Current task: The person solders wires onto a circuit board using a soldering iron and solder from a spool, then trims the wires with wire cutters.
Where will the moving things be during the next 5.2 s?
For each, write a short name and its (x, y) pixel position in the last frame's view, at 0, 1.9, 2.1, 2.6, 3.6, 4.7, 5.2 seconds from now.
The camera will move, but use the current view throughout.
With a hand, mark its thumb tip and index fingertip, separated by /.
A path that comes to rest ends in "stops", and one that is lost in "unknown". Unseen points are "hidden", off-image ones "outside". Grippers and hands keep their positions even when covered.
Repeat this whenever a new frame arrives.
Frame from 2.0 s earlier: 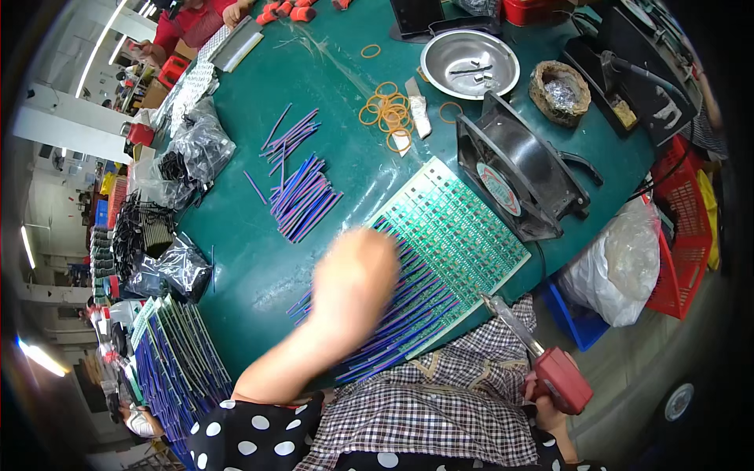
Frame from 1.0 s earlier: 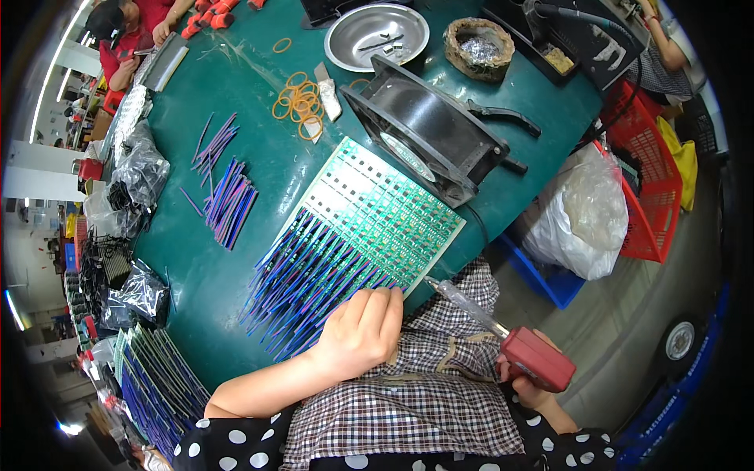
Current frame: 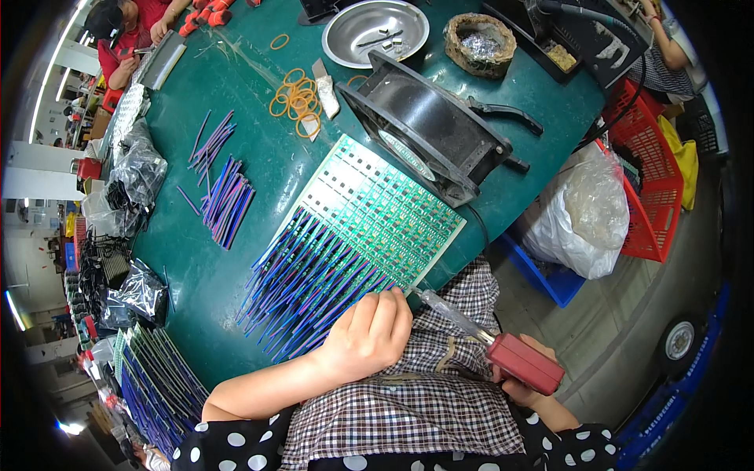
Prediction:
red-handled soldering gun: (510, 354) (510, 329) (504, 317) (486, 303) (458, 307) (457, 313) (445, 316)
blue and pink wire: hidden (256, 195) (272, 211) (307, 235) (322, 236) stops
left hand: (387, 307)/(396, 289) (263, 214)/(256, 209) (272, 219)/(270, 213) (308, 241)/(308, 236) (314, 266)/(319, 236) (318, 260)/(319, 241) (318, 258)/(319, 242)
right hand: (489, 391)/(505, 341) (481, 370)/(506, 313) (484, 365)/(492, 307) (463, 347)/(483, 279) (431, 353)/(451, 291) (428, 361)/(449, 303) (421, 361)/(443, 298)

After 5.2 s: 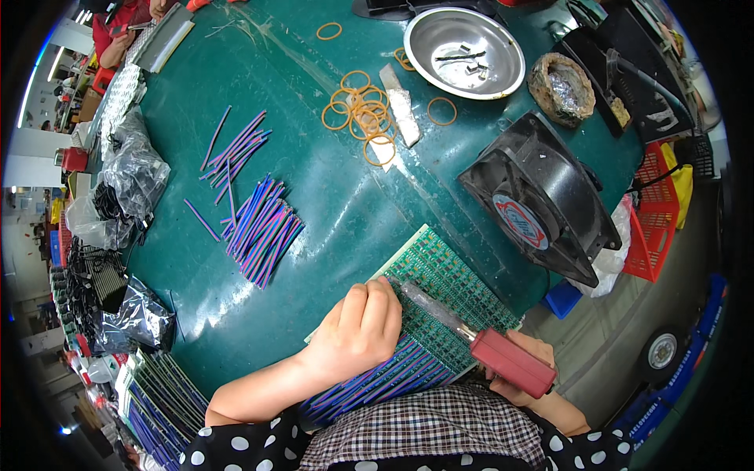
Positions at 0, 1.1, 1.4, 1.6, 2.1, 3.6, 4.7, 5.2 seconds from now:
red-handled soldering gun: (497, 351) (525, 337) (526, 337) (526, 338) (521, 340) (500, 350) (522, 345) (523, 348)
blue and pink wire: (384, 278) (351, 308) (351, 308) (351, 308) hidden hidden hidden hidden
blue and pink wire: hidden (295, 232) (295, 231) (298, 232) (381, 304) (386, 284) (347, 315) hidden
blue and pink wire: hidden hidden hidden hidden (311, 262) (311, 262) (331, 243) (389, 294)
left hand: (373, 297)/(378, 282) (292, 246)/(286, 232) (292, 240)/(290, 233) (298, 246)/(294, 240) (371, 315)/(373, 299) (377, 304)/(384, 285) (323, 248)/(320, 240) (386, 316)/(395, 299)
right hand: (472, 391)/(496, 335) (502, 369)/(521, 317) (503, 378)/(521, 320) (503, 379)/(520, 319) (494, 377)/(514, 327) (474, 392)/(494, 342) (493, 375)/(502, 349) (493, 381)/(505, 346)

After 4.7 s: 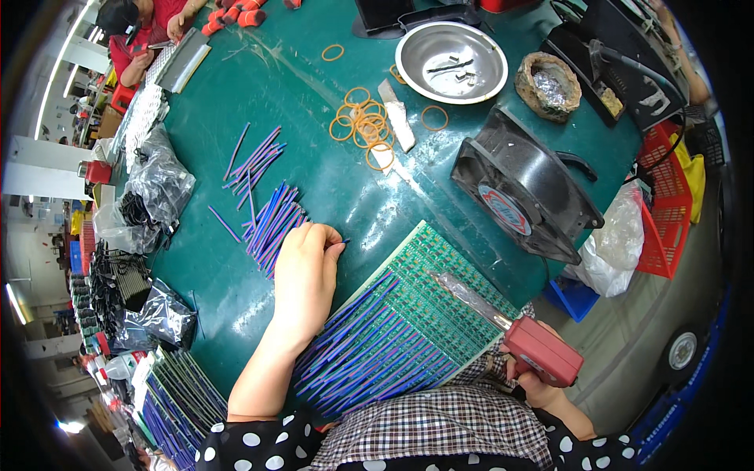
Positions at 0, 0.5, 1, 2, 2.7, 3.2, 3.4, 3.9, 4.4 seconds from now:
red-handled soldering gun: (530, 341) (532, 344) (511, 348) (507, 357) (534, 343) stops
blue and pink wire: (342, 243) (395, 288) (396, 285) (398, 285) (365, 311) (365, 311) (365, 311) (365, 311) hidden
blue and pink wire: hidden hidden hidden hidden hidden (305, 261) (305, 261) (314, 261) (371, 277)
left hand: (335, 247)/(332, 239) (392, 309)/(400, 292) (390, 303)/(397, 286) (390, 306)/(398, 286) (311, 249)/(303, 237) (307, 248)/(303, 238) (309, 245)/(303, 240) (326, 259)/(323, 248) (362, 274)/(373, 254)
right hand: (502, 373)/(510, 346) (502, 378)/(513, 343) (485, 388)/(503, 337) (486, 393)/(510, 342) (512, 380)/(530, 325) (507, 370)/(522, 333) (507, 373)/(527, 327) (509, 376)/(523, 331) (504, 375)/(515, 345)

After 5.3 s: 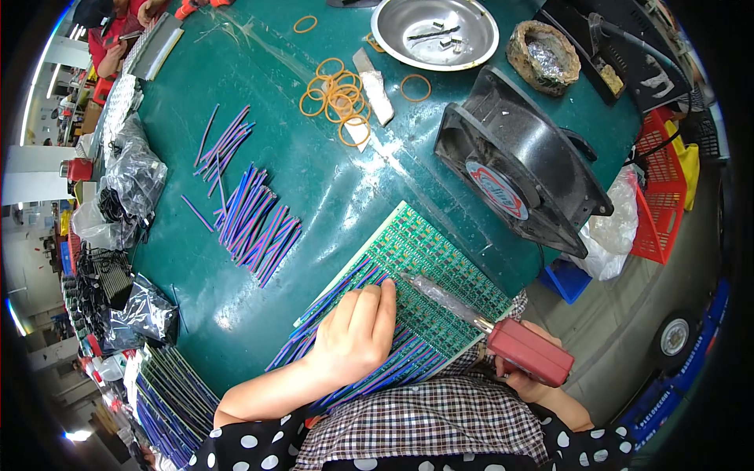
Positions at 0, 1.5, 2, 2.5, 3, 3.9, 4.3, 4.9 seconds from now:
red-handled soldering gun: (514, 341) (511, 347) (515, 346) (534, 338) (531, 335) (523, 342) (514, 345) (507, 351)
blue and pink wire: (386, 279) (388, 281) (386, 280) (370, 295) (356, 308) hidden hidden hidden
blue and pink wire: hidden hidden hidden hidden (298, 232) (389, 282) stops
left hand: (377, 306)/(385, 280) (379, 306)/(389, 282) (380, 299)/(383, 285) (341, 282)/(343, 259) (294, 241)/(289, 235) (385, 306)/(392, 289) stops
right hand: (489, 383)/(506, 327) (483, 387)/(509, 332) (484, 386)/(510, 331) (508, 371)/(528, 320) (505, 369)/(527, 317) (500, 371)/(510, 336) (491, 384)/(505, 333) (495, 392)/(511, 336)

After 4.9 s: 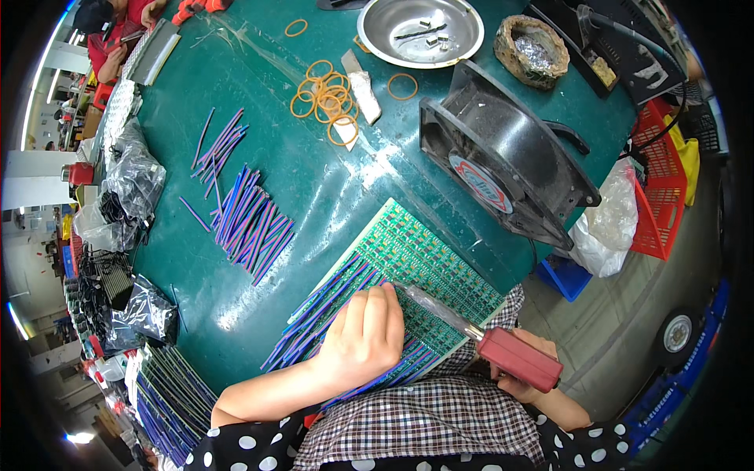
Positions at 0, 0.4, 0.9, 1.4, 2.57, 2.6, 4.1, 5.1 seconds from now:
red-handled soldering gun: (502, 349) (503, 350) (508, 351) (506, 350) (532, 336) (532, 336) (509, 348) (505, 351)
blue and pink wire: (384, 283) (385, 282) (386, 282) (388, 286) (353, 311) (353, 311) hidden hidden
blue and pink wire: hidden hidden hidden hidden (291, 227) (292, 226) (390, 289) (392, 290)
left hand: (382, 304)/(386, 287) (381, 303)/(385, 288) (379, 313)/(384, 290) (383, 311)/(386, 292) (286, 233)/(280, 227) (286, 233)/(281, 228) (382, 318)/(394, 290) (386, 320)/(395, 292)
right hand: (490, 390)/(506, 333) (478, 391)/(501, 339) (483, 393)/(501, 342) (477, 394)/(496, 341) (516, 378)/(528, 312) (516, 378)/(528, 312) (484, 390)/(503, 337) (480, 389)/(504, 339)

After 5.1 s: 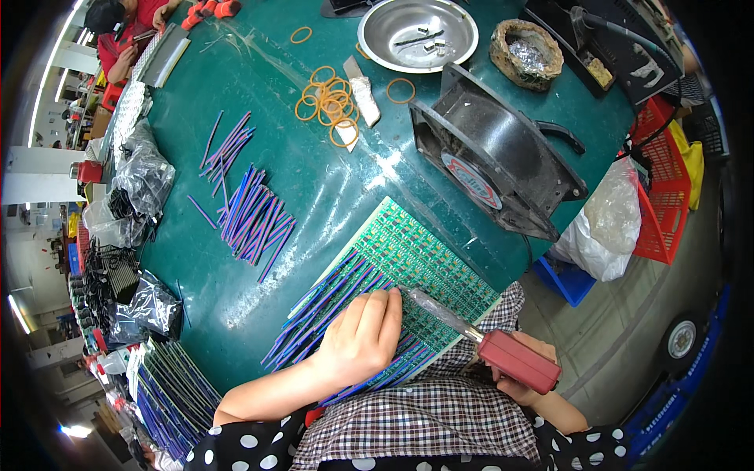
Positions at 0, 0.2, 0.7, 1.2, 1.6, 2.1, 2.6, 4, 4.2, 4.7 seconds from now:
red-handled soldering gun: (503, 351) (503, 354) (505, 353) (506, 351) (504, 353) (530, 346) (527, 342) (511, 353) stops
blue and pink wire: (391, 287) (392, 288) (393, 287) (394, 288) (395, 288) (379, 303) (362, 317) hidden hidden hidden
blue and pink wire: (277, 252) (277, 252) (277, 252) (277, 252) (277, 252) (277, 252) (290, 227) (397, 292) stops
left hand: (384, 316)/(393, 289) (386, 310)/(390, 290) (385, 311)/(393, 288) (386, 318)/(395, 290) (387, 314)/(393, 290) (391, 313)/(398, 291) (285, 238)/(281, 230) (388, 314)/(399, 294) stops
right hand: (477, 389)/(502, 339) (483, 394)/(503, 341) (482, 391)/(505, 342) (481, 390)/(506, 340) (483, 394)/(504, 341) (495, 390)/(515, 336) (503, 382)/(522, 325) (498, 392)/(504, 350) (493, 391)/(508, 338) (488, 393)/(510, 337)

